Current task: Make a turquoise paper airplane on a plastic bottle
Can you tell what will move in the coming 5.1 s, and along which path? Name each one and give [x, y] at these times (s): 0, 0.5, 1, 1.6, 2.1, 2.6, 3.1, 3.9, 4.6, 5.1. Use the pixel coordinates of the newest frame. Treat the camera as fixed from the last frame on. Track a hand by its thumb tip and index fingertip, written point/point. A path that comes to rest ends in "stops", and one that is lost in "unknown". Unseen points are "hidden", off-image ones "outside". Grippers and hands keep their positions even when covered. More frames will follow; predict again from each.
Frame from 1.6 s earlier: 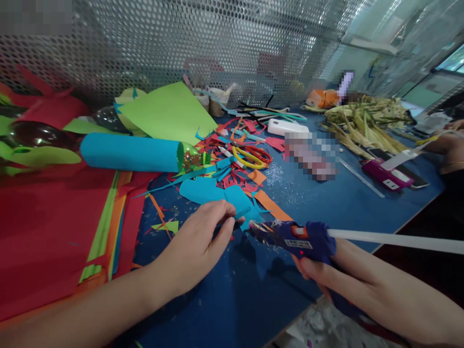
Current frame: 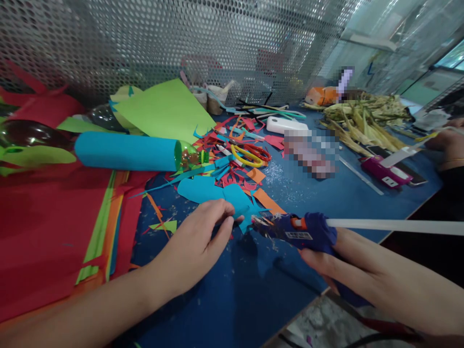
dark blue hot glue gun: [303, 232] [312, 226] [316, 224] [305, 192] [301, 188] stops
left hand: [231, 217]/[236, 222] [231, 218]/[237, 219] [231, 218]/[237, 219] [230, 217]/[237, 219] [235, 219]/[239, 224] [230, 213]/[234, 219] [225, 220]/[237, 230] [240, 231]/[239, 232] [237, 221]/[238, 228] [234, 220]/[240, 224]
right hand: [303, 256]/[305, 269] [310, 249]/[295, 239] [312, 245]/[303, 244] [316, 202]/[304, 187] [271, 230]/[260, 223] [257, 217]/[255, 221] [254, 220]/[250, 226] [254, 229]/[248, 228] [252, 216]/[249, 223] [255, 220]/[250, 221]

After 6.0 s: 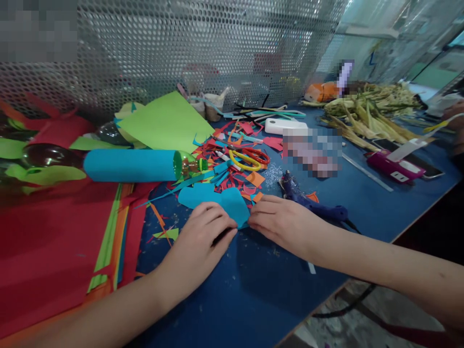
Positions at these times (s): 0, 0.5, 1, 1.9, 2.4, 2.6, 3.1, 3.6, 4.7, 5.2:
dark blue hot glue gun: [297, 195] [297, 195] [297, 195] [297, 200] [343, 253] [325, 255] [310, 255] [307, 256] [308, 257] [312, 254]
turquoise paper wing piece: [235, 207] [238, 207] [235, 205] [243, 195] [236, 190] stops
left hand: [237, 228]/[239, 233] [233, 226]/[240, 230] [231, 227]/[233, 215] [230, 229]/[234, 222] [225, 226]/[228, 222] stops
right hand: [251, 226]/[249, 234] [250, 230]/[247, 229] [248, 226]/[249, 229] [315, 216]/[302, 201] [324, 265]/[301, 240] [306, 271]/[293, 231] [292, 265]/[277, 250] [290, 266]/[279, 256] [296, 267]/[287, 263] [298, 265]/[285, 249]

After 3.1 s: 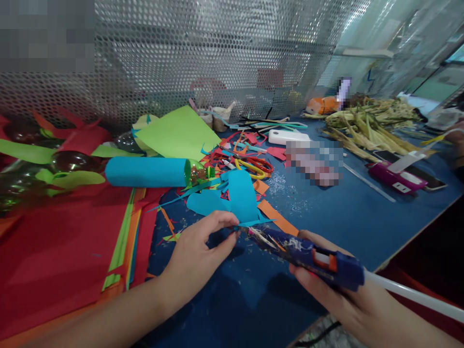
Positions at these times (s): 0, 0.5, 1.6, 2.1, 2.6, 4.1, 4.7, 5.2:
dark blue hot glue gun: [313, 257] [310, 258] [311, 258] [315, 256] [327, 255] [299, 188] stops
turquoise paper wing piece: [243, 198] [244, 199] [244, 198] [244, 199] [243, 198] [225, 188] [228, 190] [229, 194]
left hand: [230, 231]/[237, 227] [231, 233]/[239, 228] [233, 232]/[238, 228] [233, 232]/[238, 228] [233, 232]/[238, 228] [224, 214]/[216, 209] [226, 215]/[224, 215] [230, 215]/[217, 204]
right hand: [297, 267]/[282, 253] [295, 268]/[284, 259] [301, 268]/[292, 266] [302, 267]/[290, 253] [316, 264]/[303, 239] [240, 211]/[244, 202] [243, 210]/[253, 209] [244, 213]/[248, 198]

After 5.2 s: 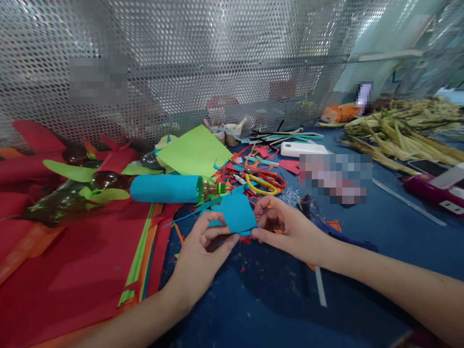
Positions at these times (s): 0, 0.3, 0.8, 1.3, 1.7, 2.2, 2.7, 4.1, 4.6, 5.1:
turquoise paper wing piece: [239, 213] [244, 219] [247, 237] [238, 216] [242, 210] [241, 209] [252, 202] [240, 189] stops
turquoise paper wing piece: [213, 217] [213, 217] [213, 217] [213, 217] [213, 217] [213, 217] [225, 229] [224, 231] [226, 227] [233, 252]
left hand: [239, 236]/[227, 223] [242, 239]/[233, 225] [244, 243]/[240, 235] [241, 232]/[235, 225] [239, 231]/[229, 221] [240, 235]/[223, 215] [220, 215]/[222, 226] [219, 215]/[215, 236] [221, 227]/[230, 208] [237, 234]/[238, 216]
right hand: [254, 235]/[258, 218] [251, 240]/[257, 234] [253, 250]/[259, 247] [246, 237]/[255, 233] [247, 235]/[259, 231] [249, 225]/[265, 213] [261, 200]/[263, 202] [257, 209]/[251, 192] [255, 229]/[246, 222] [253, 234]/[258, 224]

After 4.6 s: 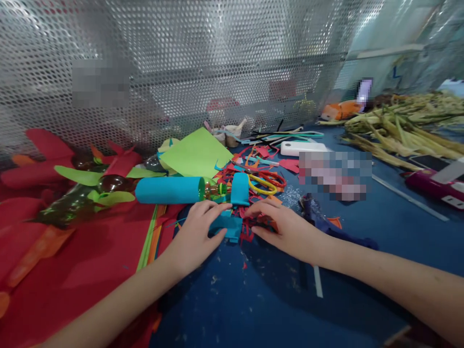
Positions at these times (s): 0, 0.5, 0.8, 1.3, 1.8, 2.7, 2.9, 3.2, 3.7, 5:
dark blue hot glue gun: [313, 213] [313, 213] [313, 213] [313, 213] [313, 213] [313, 213] [313, 213] [313, 213] [313, 213] [339, 229]
turquoise paper wing piece: [228, 226] [234, 249] [233, 246] [228, 241] [234, 244] [242, 241] [244, 242] [250, 244] [244, 235] [248, 241]
thin turquoise paper strip: hidden hidden hidden hidden hidden [234, 188] [245, 186] [264, 241] [253, 241] [253, 232]
left hand: [223, 226]/[232, 207] [238, 232]/[239, 215] [235, 228]/[237, 214] [227, 227]/[239, 227] [247, 256]/[248, 246] [255, 272]/[255, 257] [251, 263]/[255, 259] [246, 257]/[255, 259] [241, 251]/[249, 250] [242, 239]/[245, 243]
right hand: [256, 227]/[247, 221] [253, 232]/[258, 222] [251, 232]/[255, 225] [261, 218]/[253, 219] [253, 217]/[238, 213] [238, 194]/[237, 194] [249, 186]/[247, 190] [267, 245]/[256, 244] [257, 253]/[252, 257] [350, 257]/[326, 252]

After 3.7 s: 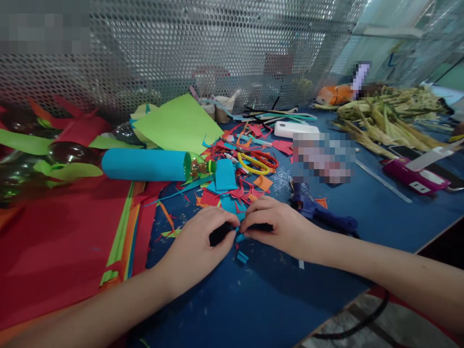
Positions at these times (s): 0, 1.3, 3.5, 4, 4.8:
dark blue hot glue gun: [306, 203] [336, 207] [281, 241] [292, 238] [282, 239]
left hand: [229, 231]/[238, 229] [231, 219]/[234, 222] stops
right hand: [246, 232]/[240, 236] [341, 233]/[313, 229] [295, 261]/[305, 282] [291, 260]/[314, 280] [289, 258]/[305, 280]

